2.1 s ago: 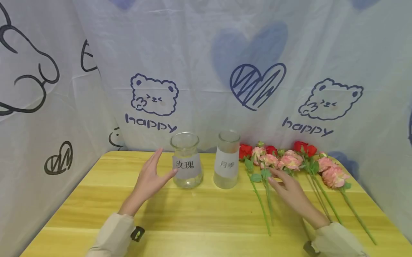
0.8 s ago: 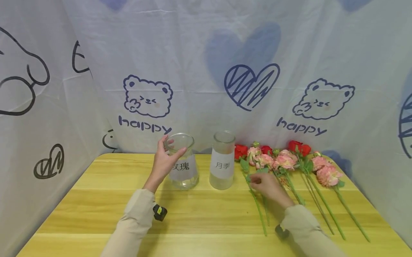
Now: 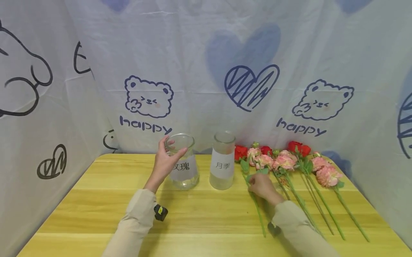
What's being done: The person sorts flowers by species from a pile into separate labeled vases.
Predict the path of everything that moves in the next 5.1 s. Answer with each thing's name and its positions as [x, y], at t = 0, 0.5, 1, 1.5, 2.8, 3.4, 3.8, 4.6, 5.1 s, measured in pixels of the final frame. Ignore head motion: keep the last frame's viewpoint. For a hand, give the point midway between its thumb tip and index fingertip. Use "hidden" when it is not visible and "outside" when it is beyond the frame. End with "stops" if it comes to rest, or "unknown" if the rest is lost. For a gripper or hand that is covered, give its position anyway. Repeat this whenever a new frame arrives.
large red rose with leafy stem: [241, 153] [239, 148] [245, 141] [270, 128] [297, 107] [300, 101] [291, 101] [271, 98] [252, 76]
right hand: [250, 185] [245, 180] [246, 176] [253, 165] [254, 135] [250, 120] [241, 115] [221, 114] [212, 113]

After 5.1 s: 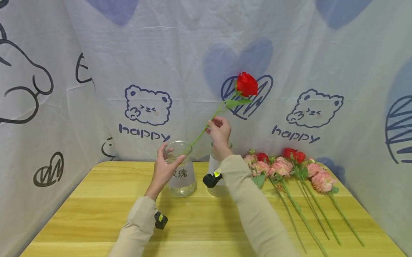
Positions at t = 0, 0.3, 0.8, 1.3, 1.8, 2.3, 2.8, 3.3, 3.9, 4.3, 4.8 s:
large red rose with leafy stem: [247, 85] [217, 75] [179, 79] [184, 97] [178, 106] stops
right hand: [209, 120] [194, 120] [182, 124] [185, 127] [186, 124] [198, 116] [217, 117] [242, 123] [268, 151] [273, 173] [277, 187]

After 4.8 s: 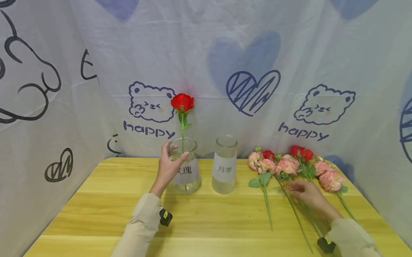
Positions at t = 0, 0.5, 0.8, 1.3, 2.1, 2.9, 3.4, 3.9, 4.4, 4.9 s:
small red rose with thin stem: [268, 155] [268, 155] [268, 155] [267, 156] [284, 130] [304, 129] [333, 138] [341, 138] [340, 126] [326, 108]
right hand: [283, 185] [281, 188] [279, 189] [278, 187] [277, 170] [275, 163] [276, 160] [276, 149] [273, 139] [261, 125]

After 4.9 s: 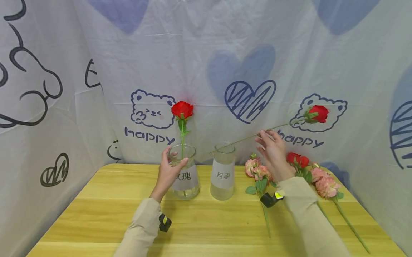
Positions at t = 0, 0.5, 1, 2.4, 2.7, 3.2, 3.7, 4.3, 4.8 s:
small red rose with thin stem: [318, 114] [298, 106] [279, 102] [225, 79] [205, 87] [196, 102] stops
right hand: [257, 131] [242, 123] [227, 122] [200, 126] [195, 128] [197, 129] [214, 126] [251, 143] [278, 163]

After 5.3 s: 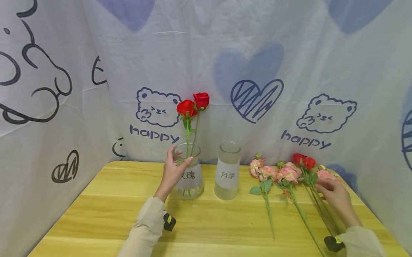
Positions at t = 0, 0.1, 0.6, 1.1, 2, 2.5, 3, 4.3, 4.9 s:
small red rose with thin stem: [299, 158] [299, 158] [299, 158] [300, 159] [310, 151] [328, 135] [353, 140] [330, 124] [317, 115]
right hand: [309, 181] [310, 183] [308, 190] [307, 193] [306, 186] [306, 175] [302, 167] [278, 148] [263, 133]

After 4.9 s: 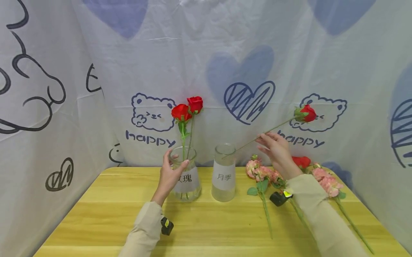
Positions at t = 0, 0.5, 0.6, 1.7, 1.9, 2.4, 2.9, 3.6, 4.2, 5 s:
small red rose with thin stem: [307, 114] [293, 117] [289, 116] [251, 101] [240, 94] [196, 87] [176, 98] [168, 118] stops
right hand: [257, 134] [243, 130] [240, 130] [208, 130] [202, 131] [186, 137] [182, 141] [185, 140] [200, 131] [239, 132]

